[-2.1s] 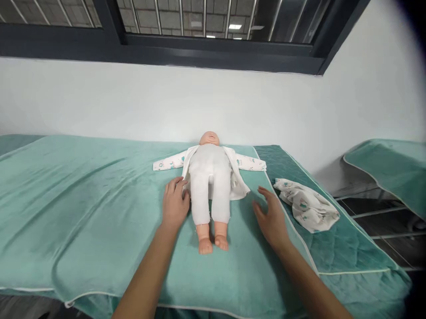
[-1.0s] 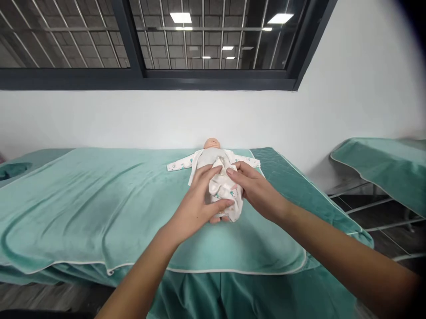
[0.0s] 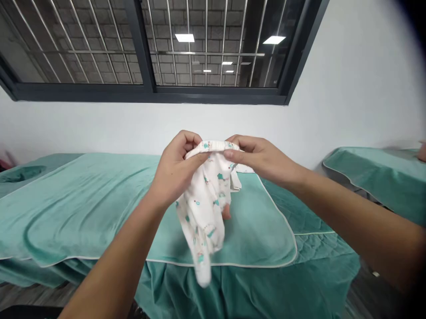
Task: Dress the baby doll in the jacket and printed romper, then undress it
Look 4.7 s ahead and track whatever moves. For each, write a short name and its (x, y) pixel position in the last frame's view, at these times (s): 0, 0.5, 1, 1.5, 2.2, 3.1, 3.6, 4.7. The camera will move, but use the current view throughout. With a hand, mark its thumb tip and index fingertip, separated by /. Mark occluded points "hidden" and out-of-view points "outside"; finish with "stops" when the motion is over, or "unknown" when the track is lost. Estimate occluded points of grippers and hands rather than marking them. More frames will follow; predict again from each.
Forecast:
white printed romper pants: (205, 199) (213, 205) (221, 212) (212, 202) (220, 196) (217, 212) (218, 223) (227, 209)
left hand: (210, 152)/(204, 149) (209, 162)/(204, 165) (211, 171)/(214, 174) (228, 187)/(223, 191) (222, 185)/(225, 179) (226, 193)/(226, 194) (230, 209)/(231, 210) (227, 199)/(226, 195)
right hand: (225, 155)/(229, 160) (227, 155)/(232, 160) (229, 151)/(228, 164) (225, 161)/(220, 167) (227, 167)/(218, 169) (229, 194)/(223, 194) (230, 206)/(226, 205) (242, 192)/(239, 191)

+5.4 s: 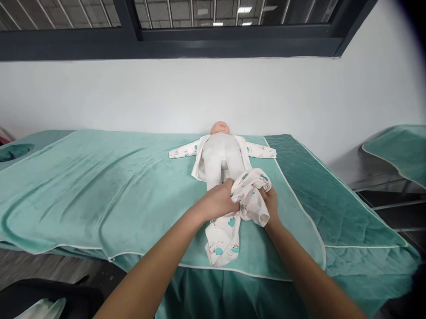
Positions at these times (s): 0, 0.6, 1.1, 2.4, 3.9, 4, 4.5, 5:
white printed romper pants: (237, 211) (236, 196) (228, 204) (219, 203) (219, 199) stops
right hand: (255, 183)/(252, 180) (254, 183)/(252, 182) (245, 189)/(246, 180) (216, 178)/(223, 178) (214, 179)/(211, 177) (214, 184)/(210, 180) (216, 179)/(212, 174) (216, 183)/(213, 179)

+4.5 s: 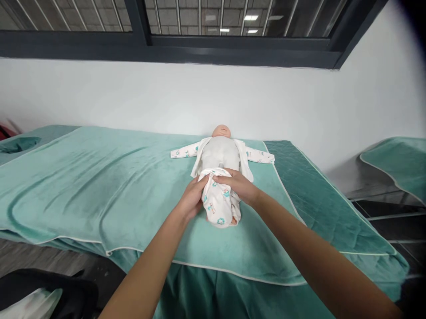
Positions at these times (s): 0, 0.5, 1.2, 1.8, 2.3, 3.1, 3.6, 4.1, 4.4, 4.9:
white printed romper pants: (219, 198) (218, 199) (222, 211) (220, 225) (219, 221) (218, 208) (219, 202) stops
left hand: (212, 175)/(217, 174) (214, 181)/(213, 176) (212, 198)/(213, 195) (207, 221)/(205, 223) (206, 213)/(205, 212) (202, 203)/(198, 197) (198, 183)/(195, 180) (201, 193)/(200, 197) (199, 187)/(198, 186) (193, 186)/(193, 184)
right hand: (214, 180)/(211, 175) (214, 183)/(212, 180) (219, 193)/(219, 195) (221, 203)/(223, 205) (222, 200)/(222, 202) (222, 197)/(223, 193) (217, 196)/(220, 193) (217, 189)/(221, 188) (219, 187)/(221, 185) (217, 190)/(219, 186)

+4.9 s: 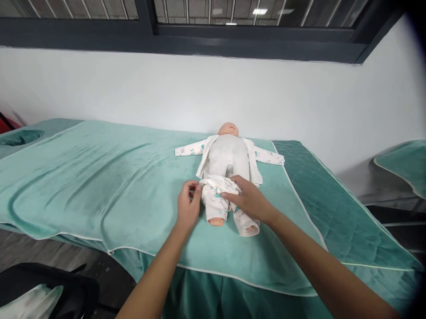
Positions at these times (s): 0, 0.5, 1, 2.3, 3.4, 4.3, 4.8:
left hand: (199, 186)/(199, 184) (201, 188)/(207, 193) (206, 190)/(208, 188) (208, 174)/(205, 178) (208, 166)/(209, 168) (207, 165)/(201, 167) (210, 165)/(211, 164)
right hand: (225, 192)/(228, 187) (244, 196)/(245, 197) (246, 194)/(256, 199) (244, 179)/(245, 181) (247, 168)/(246, 172) (247, 172)/(246, 174) (243, 176)/(242, 172)

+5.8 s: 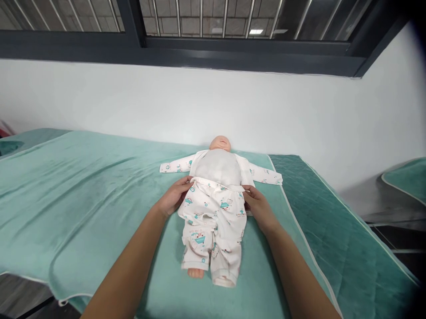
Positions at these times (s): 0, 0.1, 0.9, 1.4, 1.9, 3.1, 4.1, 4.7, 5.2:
white printed romper pants: (213, 224) (213, 224) (214, 217) (214, 215) (216, 216) (216, 217) stops
baby doll: (218, 173) (218, 173) (218, 173) (218, 173) (218, 173) (218, 173) (218, 173) (218, 173) (218, 162)
white baby jacket with printed sleeves: (248, 173) (248, 173) (248, 173) (248, 173) (248, 173) (246, 171) (255, 183) (255, 176) (255, 176)
left hand: (196, 183)/(198, 181) (196, 182)/(196, 180) (199, 165)/(197, 170) (198, 164)/(198, 168) (199, 166)/(197, 173) (175, 165)/(174, 169) (166, 175)/(166, 172) (192, 185)/(195, 187) (196, 202)/(196, 203)
right hand: (240, 190)/(238, 190) (240, 190)/(239, 190) (239, 173)/(241, 182) (237, 173)/(238, 177) (237, 173)/(240, 175) (245, 178)/(248, 180) (267, 176)/(269, 176) (241, 191)/(239, 193) (240, 212)/(236, 211)

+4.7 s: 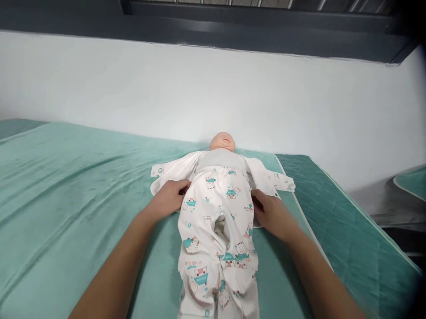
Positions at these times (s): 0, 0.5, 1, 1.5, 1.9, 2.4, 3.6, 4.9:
left hand: (190, 195)/(194, 197) (195, 216)/(196, 217) (202, 224)/(201, 217) (196, 229)/(194, 229) (187, 198)/(191, 196) (214, 167)/(210, 168) (208, 164)/(209, 165) (198, 195)/(198, 187)
right hand: (251, 203)/(248, 204) (249, 229)/(244, 227) (249, 229)/(246, 232) (253, 232)/(253, 239) (264, 217)/(259, 219) (230, 171)/(237, 174) (234, 164)/(237, 165) (247, 195)/(249, 195)

